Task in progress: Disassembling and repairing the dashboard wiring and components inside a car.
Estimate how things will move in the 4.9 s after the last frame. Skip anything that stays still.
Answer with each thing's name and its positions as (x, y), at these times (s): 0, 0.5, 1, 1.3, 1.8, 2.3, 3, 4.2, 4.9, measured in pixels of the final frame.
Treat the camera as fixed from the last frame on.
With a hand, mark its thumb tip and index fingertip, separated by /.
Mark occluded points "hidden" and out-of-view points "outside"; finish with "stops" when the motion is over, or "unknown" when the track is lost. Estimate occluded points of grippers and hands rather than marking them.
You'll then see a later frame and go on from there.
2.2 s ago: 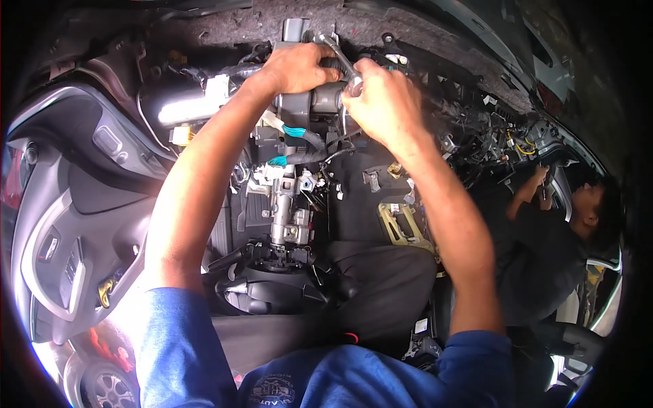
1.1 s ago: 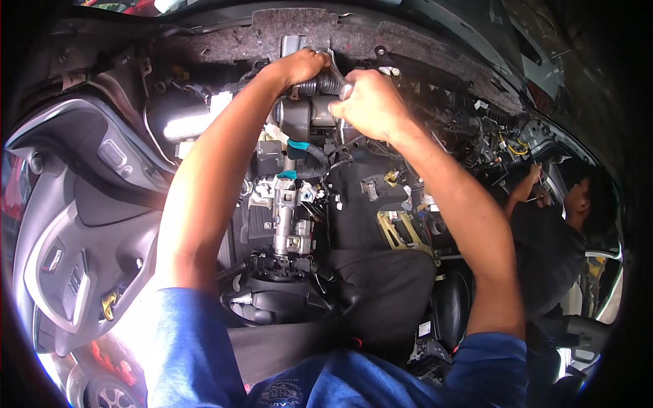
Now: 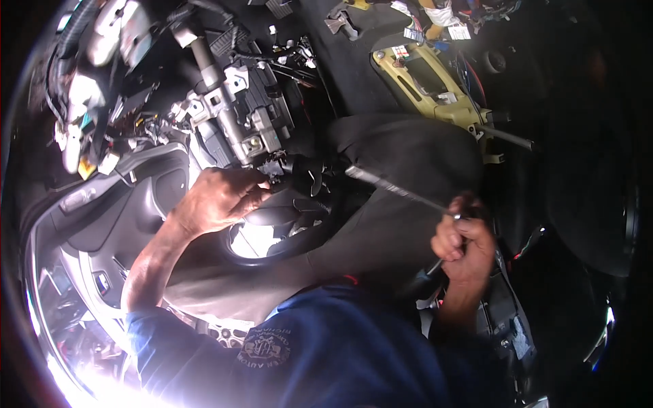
ratchet wrench with long extension and blue grip: (449, 214) (457, 206) (445, 197) (436, 194) (447, 193) (427, 247) (375, 286) (327, 319) (79, 249)
left hand: (275, 200)/(273, 187) (296, 89)/(294, 84) (304, 76)/(297, 71) (308, 74)/(305, 71) (314, 72)/(319, 79) (282, 126)/(292, 98) (241, 151)/(251, 120) (221, 201)/(226, 177) (79, 125)/(110, 70)
right hand: (449, 227)/(443, 213) (447, 220)/(443, 204) (442, 206)/(434, 194) (426, 204)/(419, 190) (433, 196)/(426, 184) (388, 253)/(397, 233) (330, 303)/(328, 290) (346, 303)/(339, 292) (109, 214)/(82, 202)

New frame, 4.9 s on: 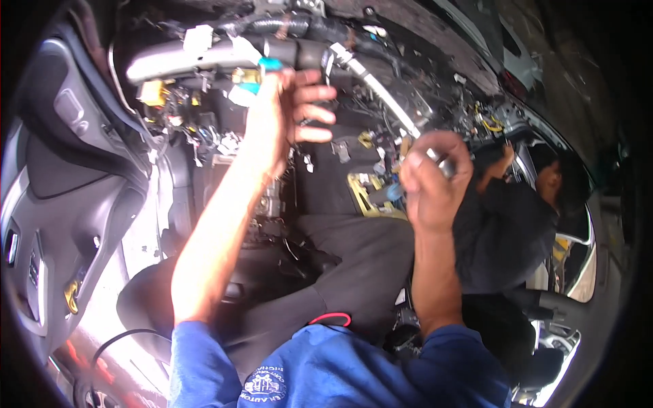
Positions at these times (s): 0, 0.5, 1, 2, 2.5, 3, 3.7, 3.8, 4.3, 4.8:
ratchet wrench with long extension and blue grip: (433, 155) (350, 35) (339, 29) (341, 28) (333, 23) (341, 34) stops
left hand: (288, 75)/(317, 81) (303, 107)/(327, 109) (293, 102)/(323, 107) (279, 98)/(308, 96) (310, 6)/outside (318, 10)/(324, 14) (323, 8)/(319, 14) (322, 8)/(316, 14) outside (308, 1)/(315, 3)
right hand: (410, 156)/(415, 145) (338, 39)/(339, 29) (334, 36)/(332, 25) (337, 35)/(334, 23) (342, 40)/(331, 20) (330, 45)/(341, 24) (329, 46)/(338, 33) (320, 45)/(331, 34) (325, 44)/(334, 39) (331, 44)/(338, 29)

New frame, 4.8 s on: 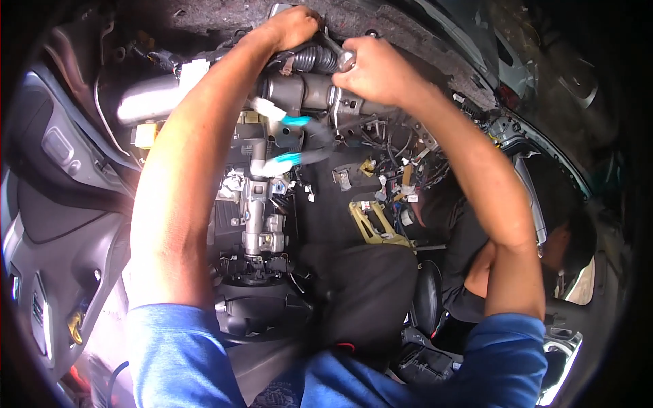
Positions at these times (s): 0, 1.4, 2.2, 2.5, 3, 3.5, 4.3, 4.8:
ratchet wrench with long extension and blue grip: (346, 60) (367, 47) (352, 53) (362, 46) (368, 45) (341, 49) (348, 58) (356, 55)
wiring branch with teal wires and white connectors: (322, 137) (322, 137) (322, 169) (314, 157) (316, 155) (316, 163) stops
left hand: (313, 25)/(319, 26) (315, 23)/(321, 14) (349, 201)/(350, 186) (346, 201)/(355, 180) (353, 192)/(360, 171) (305, 39)/(322, 36) (319, 41)/(311, 36) (316, 39)/(311, 36)
right hand: (340, 79)/(346, 59) (339, 62)/(346, 68) (341, 77)/(355, 75) (329, 61)/(342, 67) (342, 61)/(353, 67) (320, 73)/(329, 71) (340, 78)/(345, 72) (331, 74)/(339, 73)

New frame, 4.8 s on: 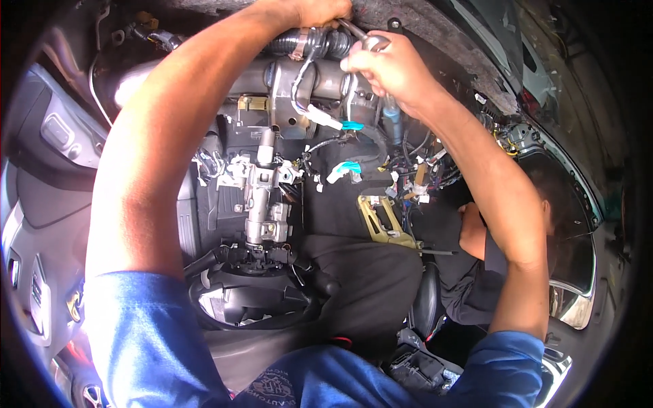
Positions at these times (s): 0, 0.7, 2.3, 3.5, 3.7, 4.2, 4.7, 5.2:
ratchet wrench with long extension and blue grip: (373, 43) (397, 80) (334, 47) (359, 40) (350, 49) (350, 50) (341, 42) (378, 52)
wiring branch with teal wires and white connectors: (377, 143) (307, 137) (335, 148) stops
left hand: (332, 23)/(326, 20) (351, 167)/(350, 131) (303, 13)/(311, 6) (327, 25)/(316, 21) (324, 24)/(317, 21) (324, 25)/(317, 21) (312, 5)/(316, 5) (362, 29)/(372, 42)
right hand: (344, 62)/(353, 60) (341, 47)/(349, 53) (345, 65)/(354, 60) (341, 63)/(348, 57) (352, 60)/(365, 55) (358, 62)/(371, 57) (351, 67)/(361, 52) (403, 75)/(407, 55)

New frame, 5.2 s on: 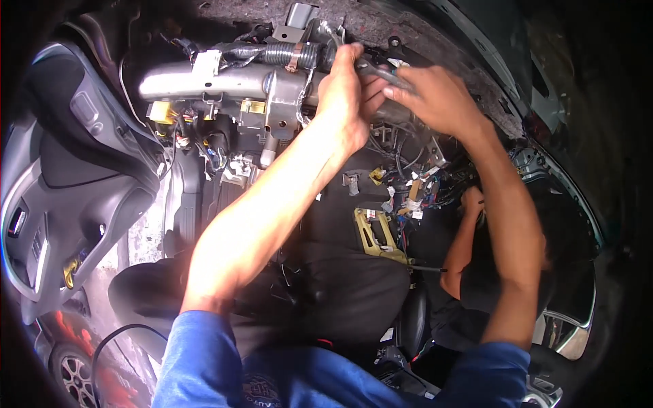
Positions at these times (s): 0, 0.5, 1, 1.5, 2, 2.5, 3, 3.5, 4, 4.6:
ratchet wrench with long extension and blue grip: (371, 69) (352, 52) (383, 85) (375, 60) (373, 54) (383, 51) (415, 252) (317, 222) hidden hidden
left hand: (355, 47)/(368, 60) (369, 42)/(376, 51) (375, 48)/(377, 55) (342, 39)/(366, 33) (352, 45)/(368, 43) (361, 32)/(386, 33) (410, 224)/(418, 230) (241, 323)/(248, 302) (232, 288)/(234, 266) (348, 87)/(352, 64)
right hand: (394, 91)/(401, 73) (398, 86)/(413, 94) (392, 101)/(405, 108) (418, 85)/(439, 74) (424, 86)/(432, 79) (428, 72)/(436, 67) (427, 268)/(436, 257) (333, 229)/(340, 227) (304, 208)/(308, 200) (372, 67)/(367, 61)

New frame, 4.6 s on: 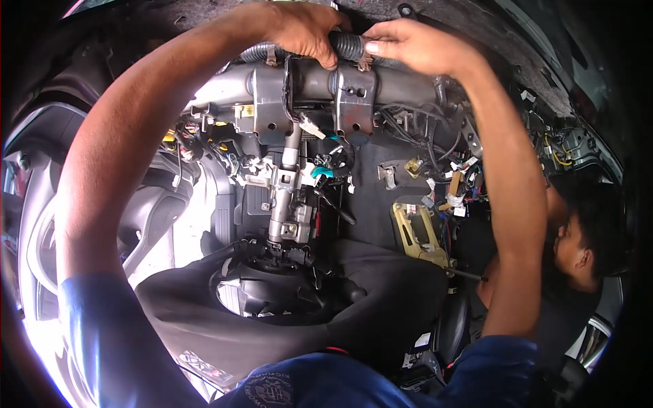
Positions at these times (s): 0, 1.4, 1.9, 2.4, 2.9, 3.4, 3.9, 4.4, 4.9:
left hand: (339, 71)/(345, 42) (327, 55)/(336, 28) (330, 54)/(334, 35) (343, 54)/(334, 45) (339, 62)/(328, 39) (242, 48)/(254, 34) (237, 65)/(251, 38) (365, 62)/(380, 37) (393, 73)/(406, 40)
right hand: (369, 42)/(366, 36) (357, 61)/(373, 55) (353, 67)/(364, 44) (346, 47)/(349, 56) (349, 58)/(354, 42) (289, 37)/(297, 18) (261, 57)/(273, 36) (370, 233)/(371, 219) (519, 137)/(515, 136)

